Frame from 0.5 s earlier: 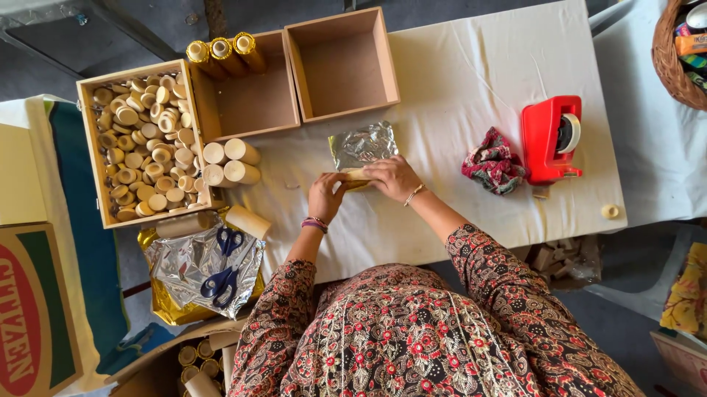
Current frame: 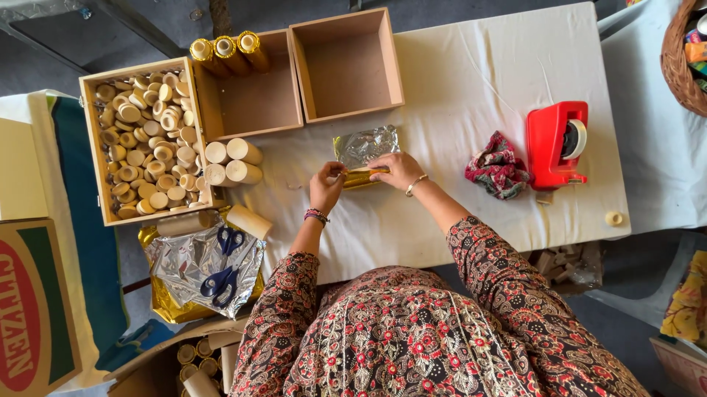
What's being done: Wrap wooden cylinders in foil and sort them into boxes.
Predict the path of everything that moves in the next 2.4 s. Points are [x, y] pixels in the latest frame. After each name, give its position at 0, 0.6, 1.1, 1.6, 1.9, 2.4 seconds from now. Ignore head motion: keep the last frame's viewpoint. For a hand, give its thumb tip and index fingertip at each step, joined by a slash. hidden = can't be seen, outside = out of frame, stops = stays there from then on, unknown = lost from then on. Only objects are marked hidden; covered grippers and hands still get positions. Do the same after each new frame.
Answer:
left hand: [344, 173]/[342, 167] [348, 175]/[345, 170] [348, 174]/[344, 169] [342, 170]/[334, 166] [350, 188]/[346, 171] [349, 188]/[336, 156]
right hand: [370, 177]/[369, 166] [387, 180]/[380, 148] [370, 190]/[365, 185] [363, 182]/[352, 168] stops

